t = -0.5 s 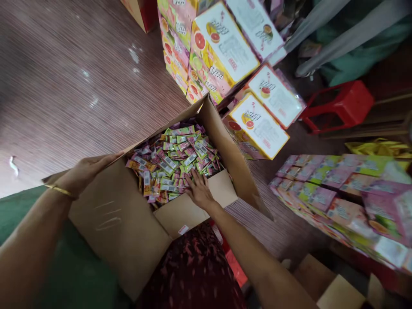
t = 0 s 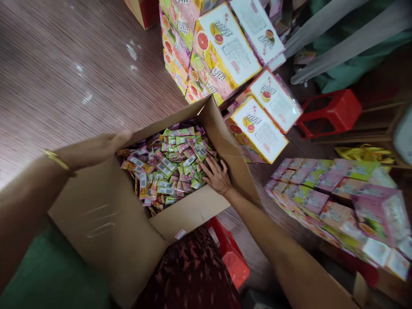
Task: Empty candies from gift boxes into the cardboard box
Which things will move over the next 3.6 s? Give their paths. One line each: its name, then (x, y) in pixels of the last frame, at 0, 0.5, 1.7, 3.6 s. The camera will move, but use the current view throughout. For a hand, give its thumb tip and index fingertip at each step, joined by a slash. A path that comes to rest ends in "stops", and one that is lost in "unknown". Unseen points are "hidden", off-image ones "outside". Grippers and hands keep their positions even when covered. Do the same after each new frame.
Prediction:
brown cardboard box of candies: (169, 185) (175, 178) (181, 181) (185, 167)
left hand: (134, 138)/(135, 140) (140, 154)/(143, 143) (130, 200)/(133, 203) (172, 130)/(168, 126)
right hand: (202, 177)/(199, 164) (210, 171)/(207, 161) (188, 174)/(184, 164) (233, 195)/(220, 197)

